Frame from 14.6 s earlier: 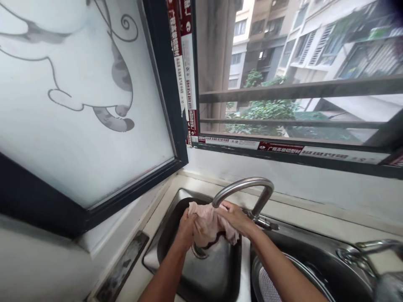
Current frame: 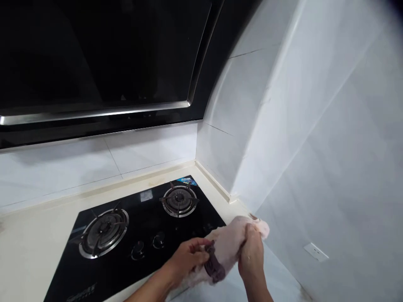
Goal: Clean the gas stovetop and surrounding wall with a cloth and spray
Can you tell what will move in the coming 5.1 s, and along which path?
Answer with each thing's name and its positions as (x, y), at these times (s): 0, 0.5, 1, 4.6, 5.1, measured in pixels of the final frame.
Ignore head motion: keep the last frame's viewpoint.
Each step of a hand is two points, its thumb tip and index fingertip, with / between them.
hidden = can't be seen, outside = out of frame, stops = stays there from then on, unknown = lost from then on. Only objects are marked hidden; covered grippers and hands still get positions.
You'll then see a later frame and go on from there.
pink cloth with purple stripe: (225, 246) (205, 228) (195, 232) (257, 122) (248, 168)
left hand: (209, 252)/(209, 241) (206, 248)/(201, 226) (194, 259)/(193, 243) unknown
right hand: (244, 225)/(236, 222) (213, 215)/(213, 206) (195, 229)/(192, 219) (244, 130)/(248, 121) (237, 157)/(238, 151)

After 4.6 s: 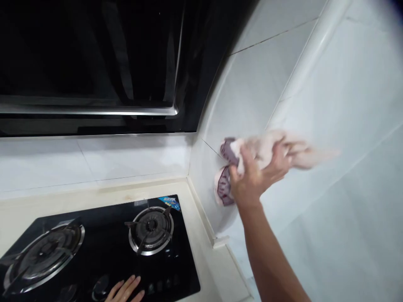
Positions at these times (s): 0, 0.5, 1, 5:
pink cloth with purple stripe: (258, 155) (236, 221) (271, 106) hidden
right hand: (237, 164)/(245, 151) (223, 198)/(227, 189) (266, 125)/(264, 103) (243, 169)/(257, 152)

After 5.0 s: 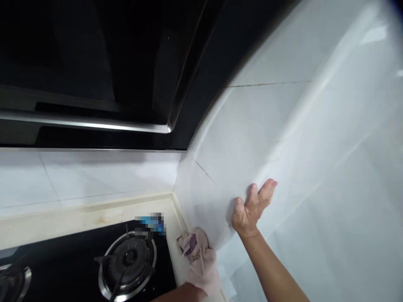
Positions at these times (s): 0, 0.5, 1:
right hand: (239, 199)/(255, 186) (250, 253)/(235, 235) outside/(285, 272)

